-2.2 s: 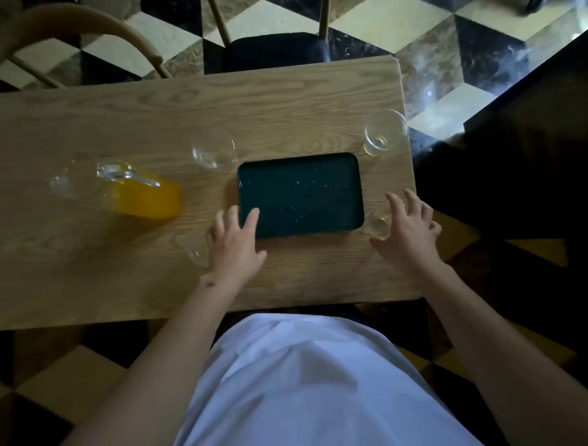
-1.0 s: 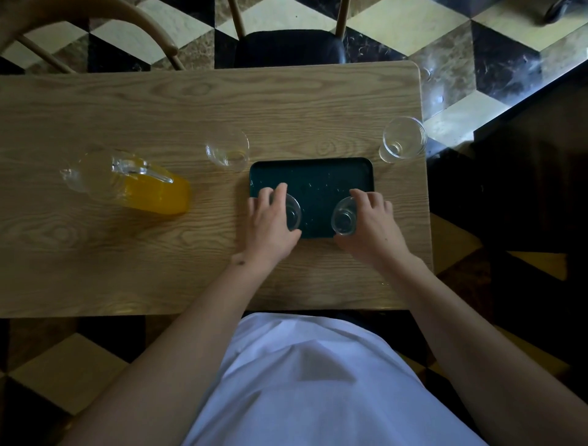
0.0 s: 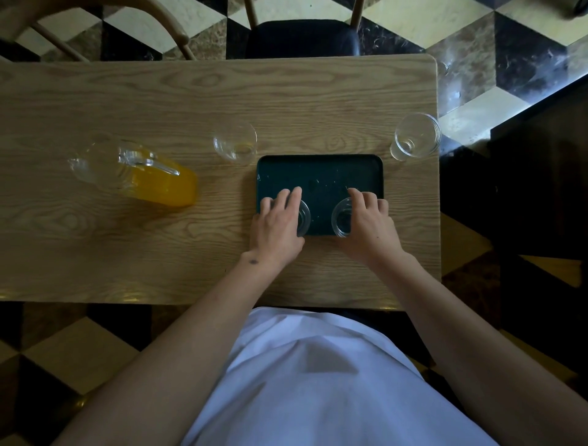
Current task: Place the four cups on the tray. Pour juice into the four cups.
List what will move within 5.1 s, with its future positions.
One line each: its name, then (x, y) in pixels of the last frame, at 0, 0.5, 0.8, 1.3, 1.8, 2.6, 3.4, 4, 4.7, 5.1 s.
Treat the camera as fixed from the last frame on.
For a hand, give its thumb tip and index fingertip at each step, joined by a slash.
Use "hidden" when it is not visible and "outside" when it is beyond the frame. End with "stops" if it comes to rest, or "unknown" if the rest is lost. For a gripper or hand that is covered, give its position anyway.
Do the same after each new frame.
clear plastic cup: (235, 142) (235, 142) (235, 142) (243, 137) (265, 118) (301, 161) (301, 158) (293, 160) stops
clear plastic cup: (415, 137) (415, 137) (415, 137) (406, 138) (372, 132) (343, 159) (341, 155) (347, 160) stops
left hand: (299, 239)/(296, 188) (288, 171)/(242, 112) (264, 156)/(237, 100) (252, 165)/(245, 120) (274, 146)/(269, 95) (303, 185)/(306, 140) (300, 181)/(304, 133) (264, 117)/(255, 87) (106, 225)/(108, 210) (64, 176)/(109, 160)
right hand: (342, 236)/(354, 187) (361, 191)/(396, 141) (383, 160)/(415, 105) (397, 150)/(405, 117) (363, 161)/(370, 106) (338, 182)/(339, 136) (334, 178)/(341, 132) (320, 128)/(341, 108) (169, 199)/(185, 170) (128, 171)/(136, 173)

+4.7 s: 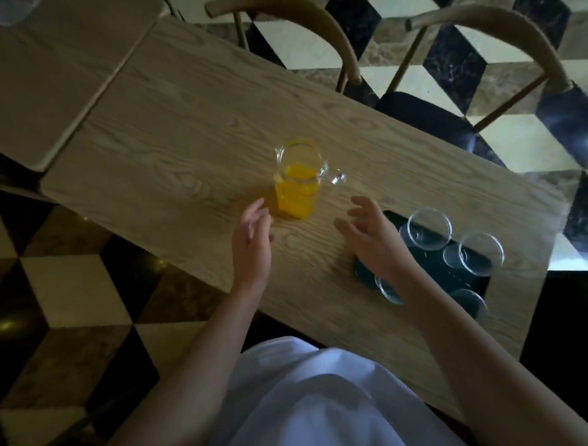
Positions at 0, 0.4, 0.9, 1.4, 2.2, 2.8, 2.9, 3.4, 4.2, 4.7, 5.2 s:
ribbed glass pitcher: (299, 181) (296, 177) (283, 181) (295, 243) outside outside outside (524, 423) (509, 408) stops
left hand: (268, 213)/(267, 198) (254, 155)/(281, 156) (251, 151)/(276, 158) (238, 207)/(282, 210) (449, 417)/(454, 391) (504, 357)/(515, 384) (498, 348)/(509, 377) (485, 338)/(502, 357) (444, 320)/(469, 338) (442, 316)/(468, 337) (437, 316)/(469, 339)
right hand: (336, 219)/(349, 197) (316, 180)/(316, 182) (287, 188)/(298, 198) (303, 255)/(310, 262) outside outside outside (550, 404)/(550, 432) (518, 360)/(540, 393) (509, 348)/(525, 374) (505, 343)/(516, 368)

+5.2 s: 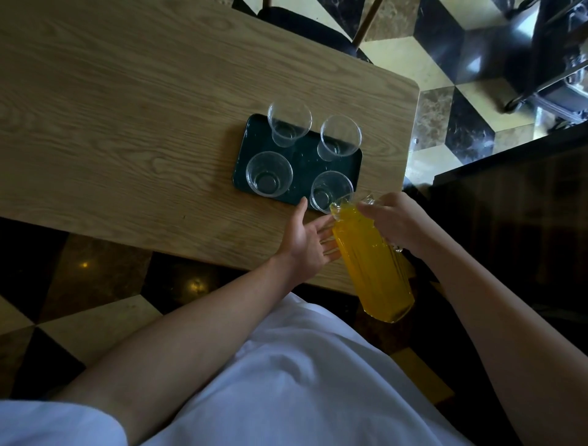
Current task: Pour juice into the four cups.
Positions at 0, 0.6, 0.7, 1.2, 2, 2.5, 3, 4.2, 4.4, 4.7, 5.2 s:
ribbed glass pitcher: (372, 259) (375, 258) (376, 259) (376, 259) (377, 258) (378, 258) (377, 252) (392, 216) (397, 197) (399, 174) (399, 166)
left hand: (305, 199)/(340, 217) (307, 199)/(338, 216) (308, 200)/(338, 216) (307, 202)/(338, 216) (309, 208)/(339, 216) (311, 209)/(340, 217) (308, 197)/(337, 208) (312, 155)/(348, 168) (314, 140)/(349, 152) (327, 128)/(363, 141) (329, 128)/(358, 143)
right hand: (356, 202)/(368, 223) (356, 198)/(373, 216) (357, 197)/(373, 217) (354, 199)/(373, 216) (353, 197)/(373, 215) (355, 199)/(377, 219) (359, 190)/(381, 210) (390, 160)/(416, 181) (394, 140)/(412, 161) (390, 123)/(414, 139) (380, 116)/(404, 128)

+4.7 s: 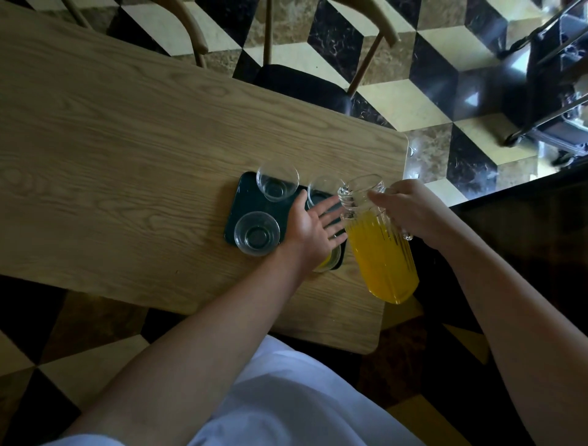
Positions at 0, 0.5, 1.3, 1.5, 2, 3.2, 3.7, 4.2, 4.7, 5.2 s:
ribbed glass pitcher: (379, 241) (379, 231) (381, 234) (381, 234) (384, 236) (390, 236) (390, 237) (389, 238) (387, 240) (369, 243)
left hand: (310, 191)/(346, 203) (313, 191)/(343, 201) (315, 198)/(343, 209) (316, 201)/(343, 210) (317, 202)/(343, 211) (321, 202)/(346, 211) (319, 203)/(345, 212) (318, 202)/(344, 211) (323, 195)/(348, 207) (302, 198)/(329, 208)
right hand: (368, 191)/(391, 208) (359, 183)/(382, 195) (354, 186)/(374, 198) (354, 186)/(372, 198) (354, 188)/(376, 199) (358, 187)/(372, 196) (352, 188)/(374, 197) (353, 187)/(373, 200) (364, 187)/(384, 204) (344, 186)/(364, 203)

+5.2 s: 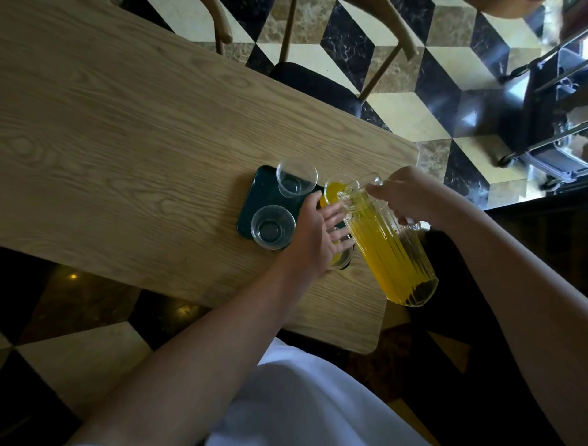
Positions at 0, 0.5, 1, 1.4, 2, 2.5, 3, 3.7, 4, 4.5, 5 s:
ribbed glass pitcher: (388, 245) (362, 234) (352, 222) (349, 220) (351, 221) (349, 219) (352, 218) (354, 221) stops
left hand: (323, 196)/(347, 208) (296, 193)/(326, 201) (285, 184)/(316, 193) (280, 184)/(312, 191) (281, 185)/(310, 193) (280, 185)/(309, 193) (282, 185)/(310, 193) (282, 186)/(311, 196) (283, 186)/(311, 195) (288, 181)/(315, 191) (293, 167)/(319, 181)
right hand: (367, 187)/(386, 205) (337, 176)/(357, 194) (322, 167)/(341, 178) (317, 166)/(336, 177) (313, 168)/(333, 178) (312, 166)/(332, 176) (313, 166)/(334, 174) (314, 167)/(335, 176) (315, 167)/(338, 176) (319, 166)/(340, 178) (335, 159)/(357, 174)

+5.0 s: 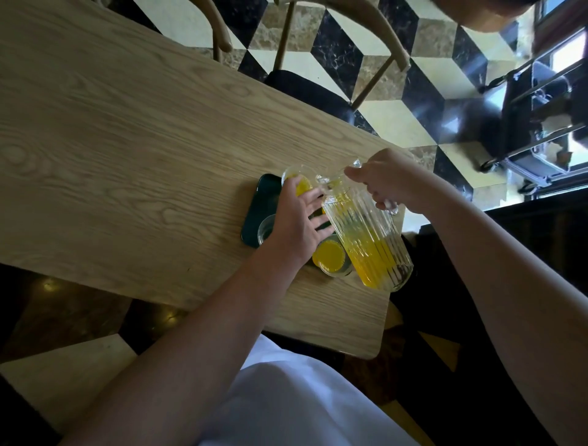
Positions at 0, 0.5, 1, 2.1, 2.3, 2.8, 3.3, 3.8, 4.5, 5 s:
ribbed glass pitcher: (366, 232) (346, 278) (326, 307) (329, 302) (331, 298) (333, 294) (338, 291) (342, 286) (345, 278) (341, 275)
left hand: (304, 178)/(327, 191) (288, 223)/(320, 231) (262, 251)/(293, 260) (265, 249)/(288, 261) (265, 249)/(291, 260) (264, 246)/(292, 256) (264, 247)/(293, 258) (263, 248)/(294, 260) (259, 247)/(293, 263) (265, 250)/(297, 261)
right hand: (345, 170)/(367, 185) (337, 217)/(359, 241) (310, 247)/(321, 270) (296, 237)/(314, 251) (294, 233)/(317, 251) (296, 235)/(310, 246) (297, 226)/(316, 244) (294, 224)/(317, 235) (282, 223)/(293, 227) (280, 220)/(299, 235)

